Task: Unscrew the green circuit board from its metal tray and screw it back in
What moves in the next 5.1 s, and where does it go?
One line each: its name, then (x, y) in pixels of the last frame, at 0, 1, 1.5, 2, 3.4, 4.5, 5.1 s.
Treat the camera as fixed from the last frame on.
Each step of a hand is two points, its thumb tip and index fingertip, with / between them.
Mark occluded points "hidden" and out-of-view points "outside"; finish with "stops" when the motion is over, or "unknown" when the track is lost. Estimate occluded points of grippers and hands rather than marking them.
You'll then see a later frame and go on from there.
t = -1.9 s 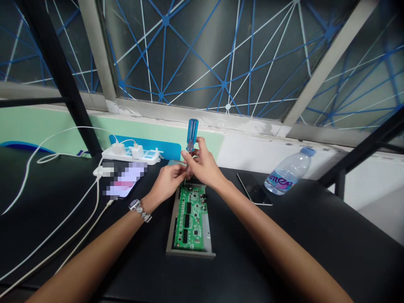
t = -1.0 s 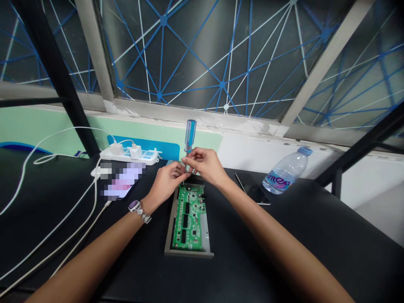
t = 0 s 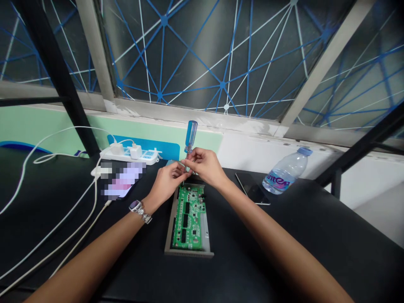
left hand: (192, 174)/(188, 173) (190, 175)/(186, 174) (189, 175)/(191, 177) (188, 175)/(191, 176) (187, 174)/(192, 176) (186, 184)/(191, 176) (183, 179)/(187, 178)
right hand: (183, 161)/(188, 162) (182, 161)/(187, 160) (182, 160)/(188, 163) (186, 155)/(187, 154) (188, 156)/(190, 154) (185, 156)/(192, 151) (187, 155)/(194, 151)

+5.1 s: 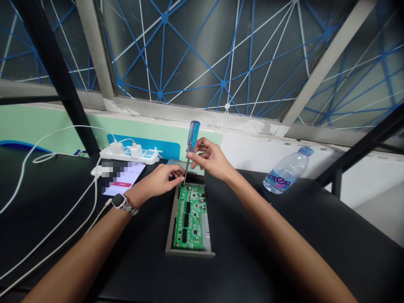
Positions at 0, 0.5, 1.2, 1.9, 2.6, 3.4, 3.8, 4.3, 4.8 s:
blue-handled screwdriver: (191, 147) (189, 148) (193, 145) (193, 149) (242, 179) (246, 179) (247, 179) (230, 148) (213, 146)
left hand: (184, 178)/(188, 177) (184, 175)/(188, 175) (178, 175)/(178, 176) (175, 177)/(173, 178) (191, 194)/(187, 186) (190, 192)/(190, 194) (190, 193)/(191, 195) (199, 188)/(197, 189) (203, 185)/(201, 186)
right hand: (189, 155)/(196, 150) (186, 155)/(191, 148) (186, 148)/(191, 142) (186, 150)/(190, 147) (239, 175)/(244, 177) (242, 175)/(248, 178) (238, 177)/(249, 176) (218, 151)/(221, 152) (207, 153)/(210, 155)

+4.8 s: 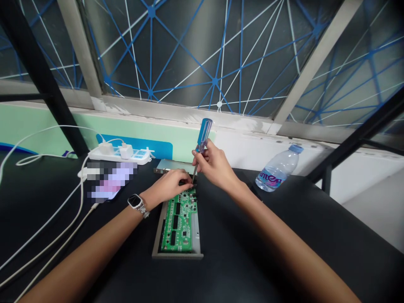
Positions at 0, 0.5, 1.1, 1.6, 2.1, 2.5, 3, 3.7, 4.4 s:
left hand: (194, 185)/(192, 186) (190, 185)/(191, 186) (198, 178)/(197, 177) (198, 176)/(202, 177) (200, 176)/(198, 173) (198, 174)/(202, 177) (199, 177)/(195, 176) (200, 177)/(201, 173) (198, 177)/(202, 176)
right hand: (195, 152)/(198, 155) (193, 155)/(197, 156) (192, 156)/(196, 156) (196, 164)/(192, 163) (192, 164)/(198, 164) (194, 165)/(190, 162) (191, 164)/(198, 164) (193, 164)/(194, 164) (193, 160)/(200, 164)

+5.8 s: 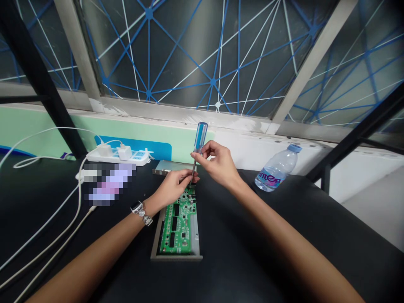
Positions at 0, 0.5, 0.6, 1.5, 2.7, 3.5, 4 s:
blue-handled screwdriver: (198, 148) (197, 148) (197, 148) (197, 149) (224, 159) (215, 218) (215, 218)
metal tray with green circuit board: (178, 221) (178, 221) (178, 221) (173, 225) (173, 225) (177, 213) (174, 204)
left hand: (194, 176)/(200, 175) (195, 176)/(200, 177) (195, 176)/(199, 177) (186, 190)/(193, 187) (167, 196)/(164, 188) (167, 197)/(164, 193) (167, 188)/(165, 182)
right hand: (193, 154)/(202, 156) (197, 158)/(197, 155) (198, 159)/(199, 155) (194, 159)/(203, 156) (221, 153)/(224, 147) (193, 177)/(197, 175) (182, 163)/(182, 157)

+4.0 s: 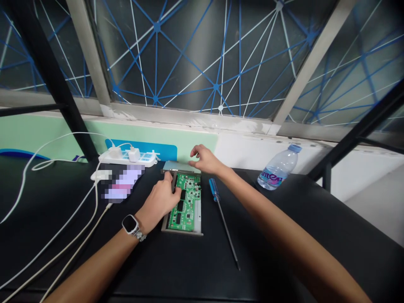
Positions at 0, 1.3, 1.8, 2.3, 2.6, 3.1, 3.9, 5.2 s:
blue-handled screwdriver: (221, 212) (221, 212) (221, 212) (221, 212) (221, 212) (221, 212) (221, 212) (242, 177)
metal tray with green circuit board: (184, 202) (178, 200) (180, 203) (197, 179) (199, 172) (185, 184) (185, 189) (182, 188)
gray metal cover: (182, 167) (197, 193) (196, 195) (196, 178) (193, 176) (182, 189) (184, 199) (185, 200)
left hand: (176, 188)/(174, 182) (177, 177)/(173, 164) (179, 178)/(175, 165) (170, 180)/(170, 177) (157, 194)/(158, 192) (153, 191)/(156, 193) (181, 180)/(185, 181) (183, 178)/(182, 176)
right hand: (189, 164)/(189, 158) (210, 182)/(200, 181) (207, 186)/(199, 184) (204, 195)/(207, 168) (209, 193)/(207, 173) (210, 199)/(196, 183) (198, 202)/(185, 188) (226, 178)/(224, 179)

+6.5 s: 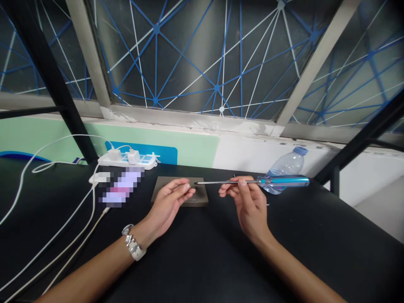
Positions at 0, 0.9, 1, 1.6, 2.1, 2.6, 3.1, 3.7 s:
blue-handled screwdriver: (258, 182) (252, 182) (253, 182) (222, 146) (210, 153) (205, 157) (201, 157) (206, 156)
left hand: (190, 186)/(188, 182) (191, 188)/(190, 184) (191, 188)/(191, 184) (201, 191)/(202, 192) (201, 195)/(201, 198) (199, 196)/(201, 201) (198, 197)/(201, 201) (202, 194)/(204, 197)
right hand: (239, 180)/(232, 182) (237, 181)/(230, 183) (237, 181)/(230, 182) (208, 160)/(209, 169) (201, 172)/(202, 181) (196, 176)/(199, 184) (195, 181)/(190, 180) (199, 182)/(198, 181)

